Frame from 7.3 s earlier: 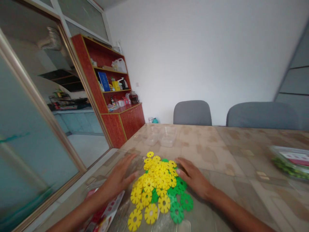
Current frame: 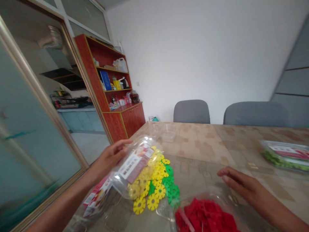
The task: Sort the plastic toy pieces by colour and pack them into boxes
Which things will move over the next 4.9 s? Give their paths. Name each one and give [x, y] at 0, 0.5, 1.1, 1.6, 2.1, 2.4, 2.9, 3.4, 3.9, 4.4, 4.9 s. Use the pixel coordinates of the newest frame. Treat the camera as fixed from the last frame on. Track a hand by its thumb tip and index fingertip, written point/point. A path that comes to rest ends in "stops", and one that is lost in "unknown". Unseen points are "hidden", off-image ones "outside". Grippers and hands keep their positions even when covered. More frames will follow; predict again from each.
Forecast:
clear plastic box for red pieces: [207, 216] [206, 214] [163, 165] [152, 152] [151, 151] [148, 137] [160, 133] [169, 130] stops
clear lid with peanut label: [136, 164] [99, 193] [103, 191] stops
clear plastic box for lime green pieces: [288, 160] [288, 160] [288, 160] [288, 160] [288, 160] [288, 160] [288, 160] [288, 160] [288, 160] [290, 161] [269, 159]
clear lid with red and white label: [289, 150] [289, 150] [289, 150] [289, 150] [289, 150] [289, 150] [289, 150] [289, 150] [289, 150] [290, 151] [270, 151]
left hand: [133, 151]/[134, 148] [95, 179]/[98, 177] [146, 160]/[149, 146] [138, 154]/[143, 140] [132, 161]/[140, 145] [138, 142]/[137, 126] unknown
right hand: [220, 178]/[219, 182] [214, 202]/[222, 218] [176, 155]/[176, 159] [168, 148]/[165, 149] [166, 144]/[165, 146] [163, 146]/[162, 149] [198, 150]/[195, 151] [295, 169]/[285, 166] outside outside [289, 166]/[296, 170]

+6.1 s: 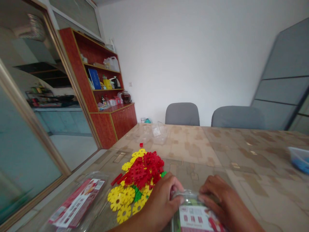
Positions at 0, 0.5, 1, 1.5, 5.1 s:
clear plastic box for lime green pieces: [198, 220] [201, 224] [202, 224] [204, 226] [185, 204]
clear lid with red and white label: [198, 216] [201, 220] [202, 219] [203, 221] [105, 153]
left hand: [179, 201]/[182, 196] [182, 200]/[182, 199] [181, 198]/[179, 198] [182, 199]/[177, 199] [114, 174]/[124, 168]
right hand: [198, 194]/[202, 200] [200, 198]/[205, 201] [196, 199]/[205, 203] [205, 196]/[209, 199] [196, 177]/[193, 182]

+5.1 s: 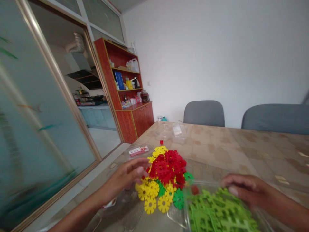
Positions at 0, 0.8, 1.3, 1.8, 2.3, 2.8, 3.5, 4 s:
pile of plastic flower-shaped toy pieces: [165, 179] [165, 179] [165, 179] [165, 179] [165, 179] [165, 179] [167, 179] [171, 183]
clear plastic box for lime green pieces: [221, 211] [150, 150] [155, 144] [158, 133] [160, 127] [164, 130] stops
left hand: [143, 167]/[150, 162] [140, 151]/[140, 137] [148, 158]/[152, 143] [150, 140]/[148, 126] [154, 124]/[148, 119] [158, 125]/[156, 127] [172, 157]/[168, 153] [164, 150]/[168, 148]
right hand: [228, 185]/[223, 189] [175, 161]/[173, 153] [179, 159]/[175, 152] [181, 158]/[176, 155] [184, 154]/[179, 156] [184, 155]/[179, 156] [177, 163]/[175, 151] [236, 169]/[230, 164]

